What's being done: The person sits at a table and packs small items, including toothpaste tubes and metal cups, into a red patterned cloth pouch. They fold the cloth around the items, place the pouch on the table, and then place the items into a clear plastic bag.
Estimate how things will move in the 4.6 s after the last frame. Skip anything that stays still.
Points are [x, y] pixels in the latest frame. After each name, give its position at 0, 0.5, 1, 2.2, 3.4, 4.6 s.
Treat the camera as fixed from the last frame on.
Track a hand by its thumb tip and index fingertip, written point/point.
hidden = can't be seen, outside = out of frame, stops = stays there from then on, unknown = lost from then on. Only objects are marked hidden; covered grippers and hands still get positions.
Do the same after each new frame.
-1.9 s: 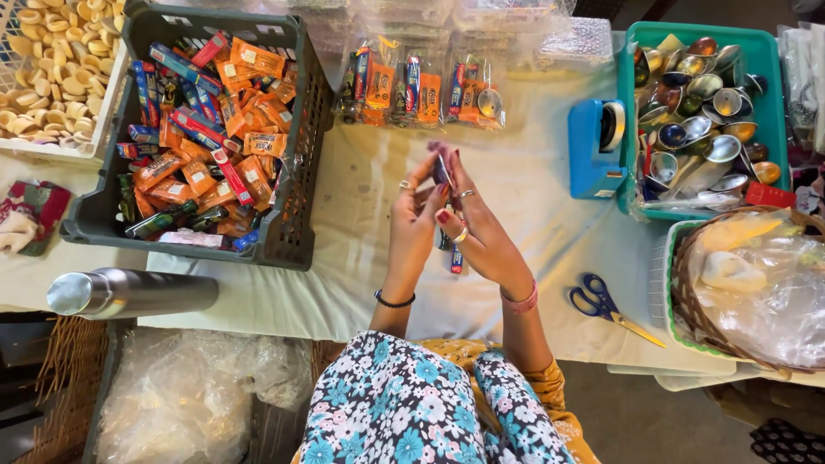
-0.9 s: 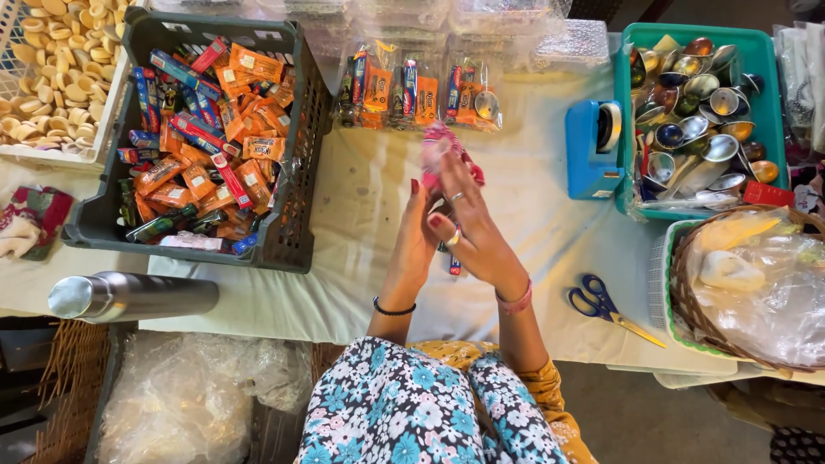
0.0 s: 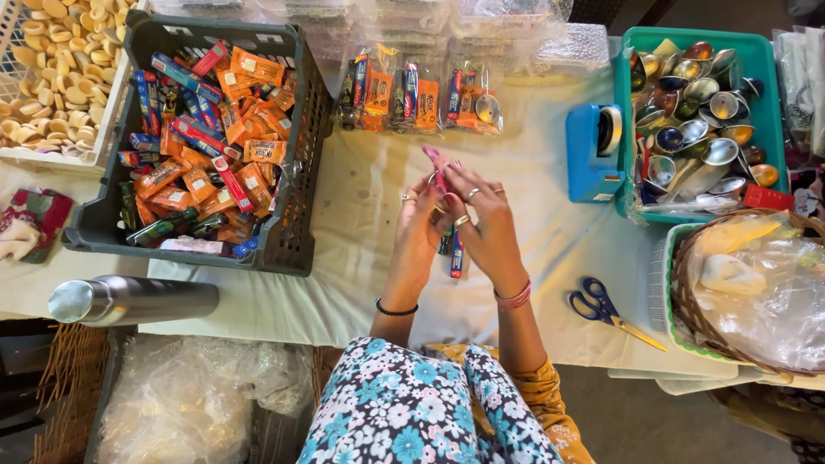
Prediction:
red patterned cloth: [437, 168] [459, 183] [458, 178] [457, 173] [445, 186] [457, 185]
small metal cup: hidden [441, 185] [449, 196] [454, 194] [514, 227] [514, 227]
blue and red toothpaste box: [458, 255] [458, 255] [458, 255] [458, 255] hidden [449, 153]
left hand: [422, 189]/[437, 169] [446, 195]/[442, 175] [459, 205]/[451, 186] [461, 205]/[458, 186] [457, 214]/[448, 203] [447, 192]/[410, 183]
right hand: [449, 201]/[445, 171] [474, 189]/[474, 180] [472, 190]/[477, 183] [478, 187]/[479, 178] [455, 193]/[462, 189] [465, 177]/[447, 174]

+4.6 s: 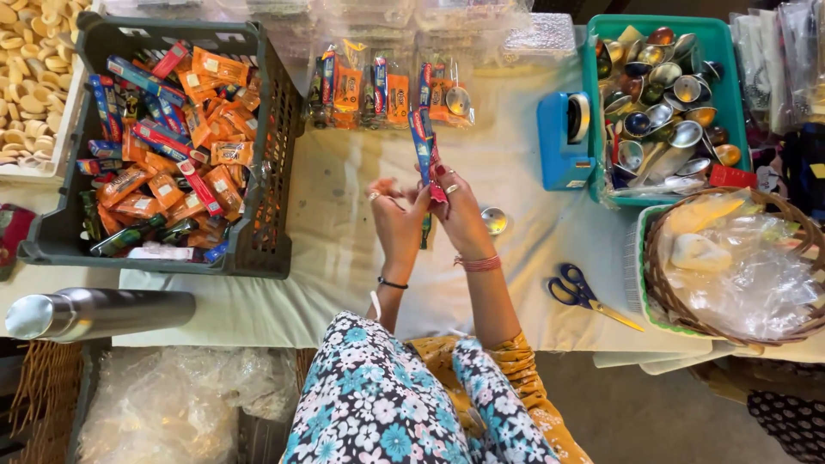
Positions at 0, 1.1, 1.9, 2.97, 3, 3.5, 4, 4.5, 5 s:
red patterned cloth: [437, 180] [411, 216] [435, 183] [421, 206] [419, 207] [450, 185] [513, 152] [569, 174] [441, 184]
blue and red toothpaste box: [421, 147] [382, 189] [428, 181] [416, 207] [413, 206] [433, 195] [483, 200] [474, 238] [474, 238]
small dark green bottle: [427, 229] [427, 229] [427, 229] [427, 229] [427, 229] [427, 229] [427, 229] [429, 210] [425, 191]
left hand: [428, 188]/[391, 179] [421, 200]/[355, 158] [450, 223]/[432, 204] [455, 236]/[406, 172] [451, 233]/[401, 170] [440, 233]/[407, 179] [473, 238]/[463, 216] [463, 252]/[445, 228] [425, 218]/[425, 223]
right hand: [445, 172]/[427, 169] [411, 210]/[403, 209] [443, 186]/[425, 193] [429, 210]/[419, 211] [425, 213]/[416, 213] [463, 191]/[459, 202] [524, 158]/[506, 158] [578, 175]/[577, 160] [456, 198]/[447, 190]

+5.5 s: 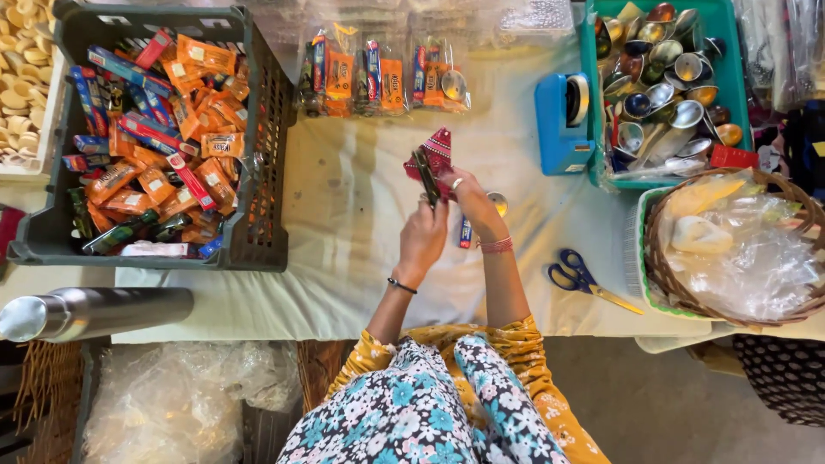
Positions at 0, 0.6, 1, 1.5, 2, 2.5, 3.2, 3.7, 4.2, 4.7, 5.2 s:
red patterned cloth: [434, 159] [451, 174] [488, 194] [475, 171] [458, 166] [457, 177] [489, 176] [529, 189] [495, 183] [503, 179] [435, 202]
small dark green bottle: [427, 177] [451, 200] [477, 215] [475, 194] [457, 184] [433, 171] [464, 199] [483, 222] [480, 215] [494, 208] [432, 149]
left hand: [447, 205]/[438, 208] [453, 224]/[435, 214] [463, 217]/[462, 239] [463, 217]/[461, 224] [458, 207]/[443, 211] [425, 178]/[414, 160] [464, 215]/[442, 197] [457, 213]/[462, 246] [471, 228]/[470, 234] [477, 230]/[476, 215] [433, 201]/[397, 159]
right hand: [451, 177]/[441, 170] [455, 167]/[448, 149] [513, 148]/[500, 153] [510, 152]/[490, 148] [465, 157]/[458, 137] [467, 157]/[452, 150] [500, 159]/[484, 158] [535, 149]/[523, 161] [514, 151]/[502, 156] [518, 158]/[510, 152] [439, 167]/[427, 166]

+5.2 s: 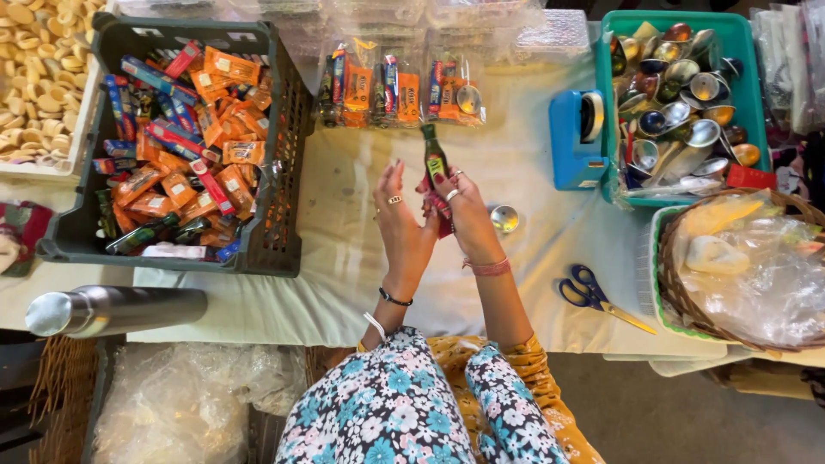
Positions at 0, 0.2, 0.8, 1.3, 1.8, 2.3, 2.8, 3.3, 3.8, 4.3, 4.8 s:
red patterned cloth: [440, 209] [438, 218] [490, 186] [449, 191] [470, 199] [501, 189] [470, 181] [424, 221] [486, 178] [559, 191] [489, 221]
small metal cup: [504, 219] [504, 219] [504, 219] [504, 219] [504, 219] [504, 219] [504, 219] [504, 219] [504, 219] [504, 219] [484, 206]
small dark green bottle: [436, 157] [406, 188] [445, 213] [404, 237] [423, 234] [457, 232] [443, 208] [375, 196] [450, 211] [438, 221] [437, 224]
left hand: [438, 208]/[402, 166] [446, 221]/[385, 160] [459, 231]/[459, 207] [446, 225]/[439, 201] [459, 235]/[421, 182] [478, 252]/[448, 191] [447, 228]/[395, 169] [435, 210]/[345, 161] [454, 227]/[441, 223] [442, 248]/[428, 248] [438, 251]/[424, 261]
right hand: [444, 174]/[432, 174] [438, 191]/[429, 193] [505, 152]/[481, 169] [461, 160]/[434, 172] [482, 158]/[456, 171] [517, 152]/[496, 156] [491, 154]/[455, 150] [423, 197]/[410, 207] [495, 161]/[487, 175] [574, 171]/[569, 173] [478, 218]/[500, 206]

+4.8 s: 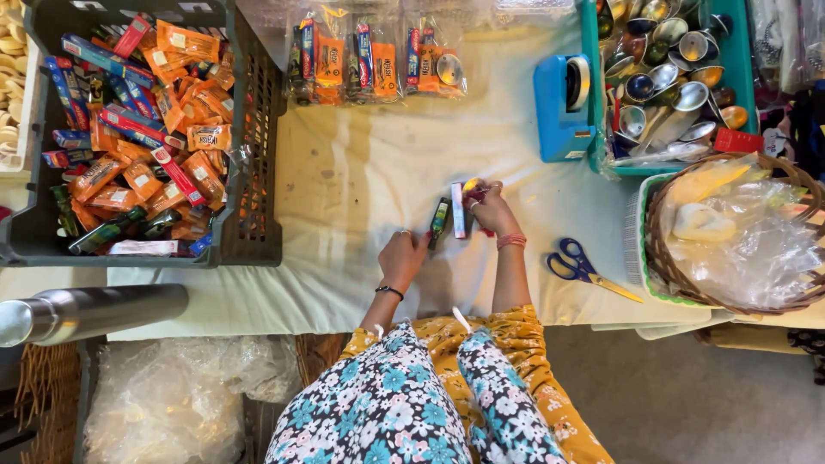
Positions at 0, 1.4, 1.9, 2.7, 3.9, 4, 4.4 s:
red patterned cloth: [480, 201] [425, 191] [460, 167] [471, 158] [432, 166] [434, 169] [472, 163]
small metal cup: [474, 189] hidden [424, 183] stops
blue and red toothpaste box: [459, 210] [414, 191] [449, 205] [436, 180] [426, 181] [424, 189] [443, 199]
left hand: [428, 234]/[414, 246] [432, 210]/[414, 191] [438, 221]/[441, 203] [431, 197]/[427, 192] [433, 197]/[418, 177] [434, 200]/[420, 179] [437, 204]/[434, 193]
right hand: [468, 199]/[490, 186] [424, 177]/[420, 162] [469, 148]/[450, 141] [484, 150]/[465, 141] [437, 158]/[430, 149] [445, 152]/[431, 144] [480, 139]/[461, 142]

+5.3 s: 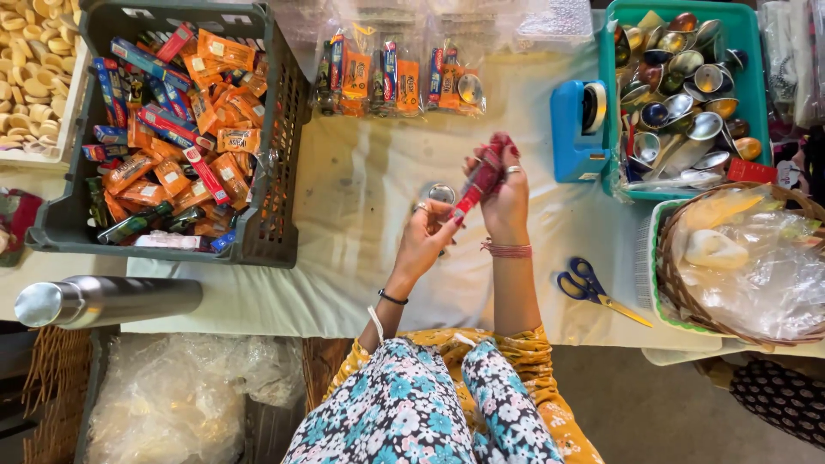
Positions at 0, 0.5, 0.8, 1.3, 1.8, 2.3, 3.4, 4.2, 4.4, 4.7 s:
red patterned cloth: [490, 165] [439, 187] [442, 216] [514, 174] [550, 188] [555, 199] [488, 210] [549, 233] stops
blue and red toothpaste box: [472, 195] [430, 150] [403, 180] [465, 203] [458, 214] [433, 208] [437, 223] stops
clear plastic bag: hidden hidden hidden hidden hidden hidden hidden [801, 308] [785, 297] [797, 302]
left hand: [454, 218]/[448, 210] [435, 194]/[422, 193] [396, 183]/[379, 165] [465, 225]/[451, 215] [456, 241]/[451, 216] [461, 258]/[444, 218] [228, 129]/[188, 113] [284, 153]/[265, 130] [286, 154]/[263, 134] [281, 160]/[264, 143]
right hand: [510, 151]/[494, 142] [447, 159]/[422, 156] [422, 197]/[412, 178] [535, 156]/[511, 160] [564, 173]/[551, 172] [571, 186]/[561, 180] [502, 195]/[495, 189] [821, 325]/outside [809, 310]/outside [804, 316]/[807, 319]

